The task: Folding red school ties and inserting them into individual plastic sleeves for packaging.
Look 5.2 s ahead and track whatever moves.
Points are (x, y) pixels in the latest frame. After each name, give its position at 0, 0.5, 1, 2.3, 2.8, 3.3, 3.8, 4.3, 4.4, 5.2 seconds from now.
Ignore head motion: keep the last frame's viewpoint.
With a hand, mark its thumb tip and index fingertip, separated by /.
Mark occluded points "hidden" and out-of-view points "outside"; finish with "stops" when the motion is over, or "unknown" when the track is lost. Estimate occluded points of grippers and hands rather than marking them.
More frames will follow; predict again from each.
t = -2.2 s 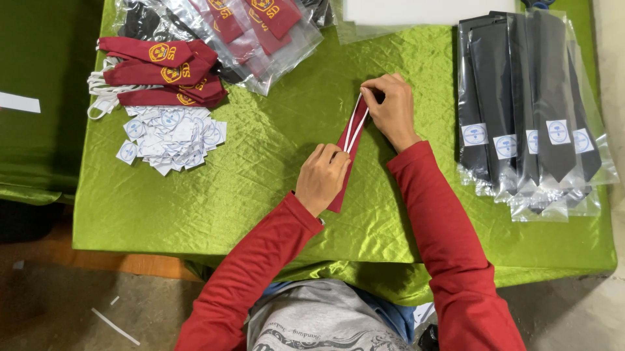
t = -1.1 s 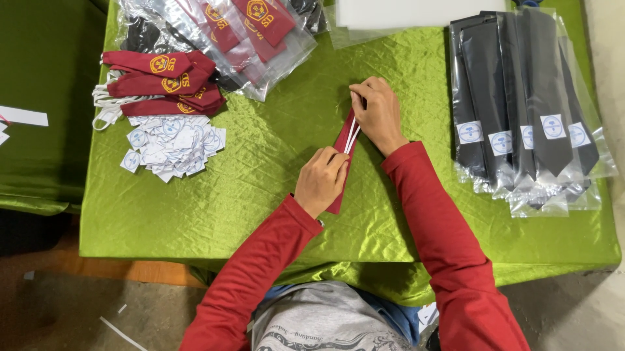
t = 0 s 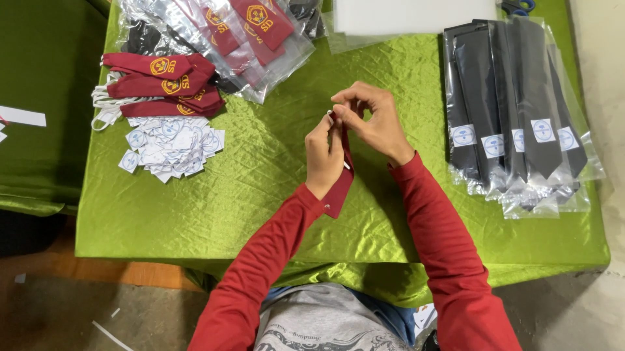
red school tie with yellow SD emblem: (343, 164) (340, 169) (353, 162) (347, 162) (344, 161) (347, 159) stops
left hand: (336, 121)/(347, 127) (362, 137)/(364, 146) (361, 156)/(387, 159) (341, 113)/(340, 97) (349, 104)/(345, 72) (349, 107)/(352, 90) (346, 109)/(345, 80) (356, 114)/(364, 101) (357, 123)/(365, 119) (326, 145)/(324, 154)
right hand: (336, 106)/(334, 100) (340, 109)/(339, 116) (349, 93)/(351, 104) (357, 104)/(367, 105) (351, 99)/(350, 105) (349, 95)/(349, 101) (347, 95)/(348, 97) (353, 87)/(353, 94) (354, 86)/(353, 93) (348, 93)/(350, 99)

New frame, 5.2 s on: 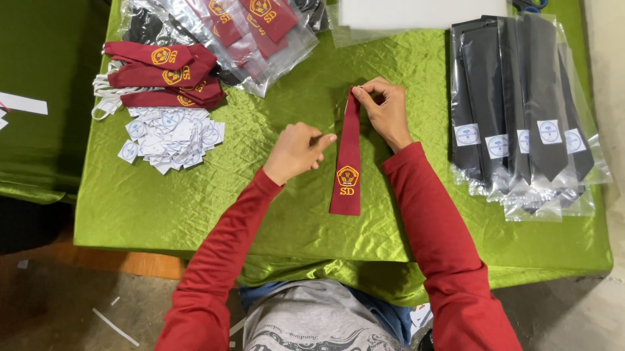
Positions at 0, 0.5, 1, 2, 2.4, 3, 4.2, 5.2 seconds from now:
clear plastic sleeve: hidden hidden hidden (349, 42) (332, 57) (338, 57) (358, 57) (353, 89)
left hand: (329, 140)/(326, 149) (325, 89)/(332, 89) (327, 88)/(333, 94) (342, 87)/(341, 70) (333, 79)/(325, 63) (339, 84)/(328, 66) (340, 83)/(334, 48) (346, 210)/(339, 188)
right hand: (353, 88)/(354, 94) (354, 91)/(360, 90) (388, 52)/(380, 31) outside (333, 84)/(338, 66) (351, 94)/(356, 87) (369, 81)/(375, 89) (369, 147)/(375, 151)

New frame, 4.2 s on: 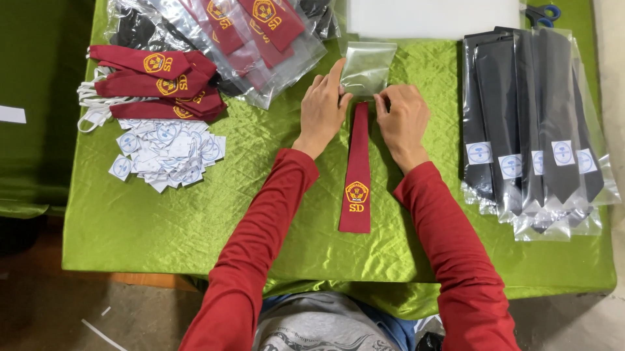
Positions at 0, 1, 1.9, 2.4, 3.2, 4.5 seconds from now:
red school tie with yellow SD emblem: (357, 168) (359, 169) (356, 163) (359, 150) (353, 163) (208, 13)
clear plastic sleeve: (367, 68) (363, 105) (356, 141) (359, 148) (353, 170) (211, 19)
left hand: (347, 95)/(343, 60) (355, 230)/(348, 209) (346, 224)/(348, 217) (356, 233)/(357, 224) (343, 228)/(332, 194) (256, 38)/(227, 8)
right hand: (377, 93)/(384, 103) (378, 165)/(385, 169) (359, 228)/(356, 218) (361, 212)/(366, 215) (381, 213)/(386, 190) (373, 188)/(373, 180)

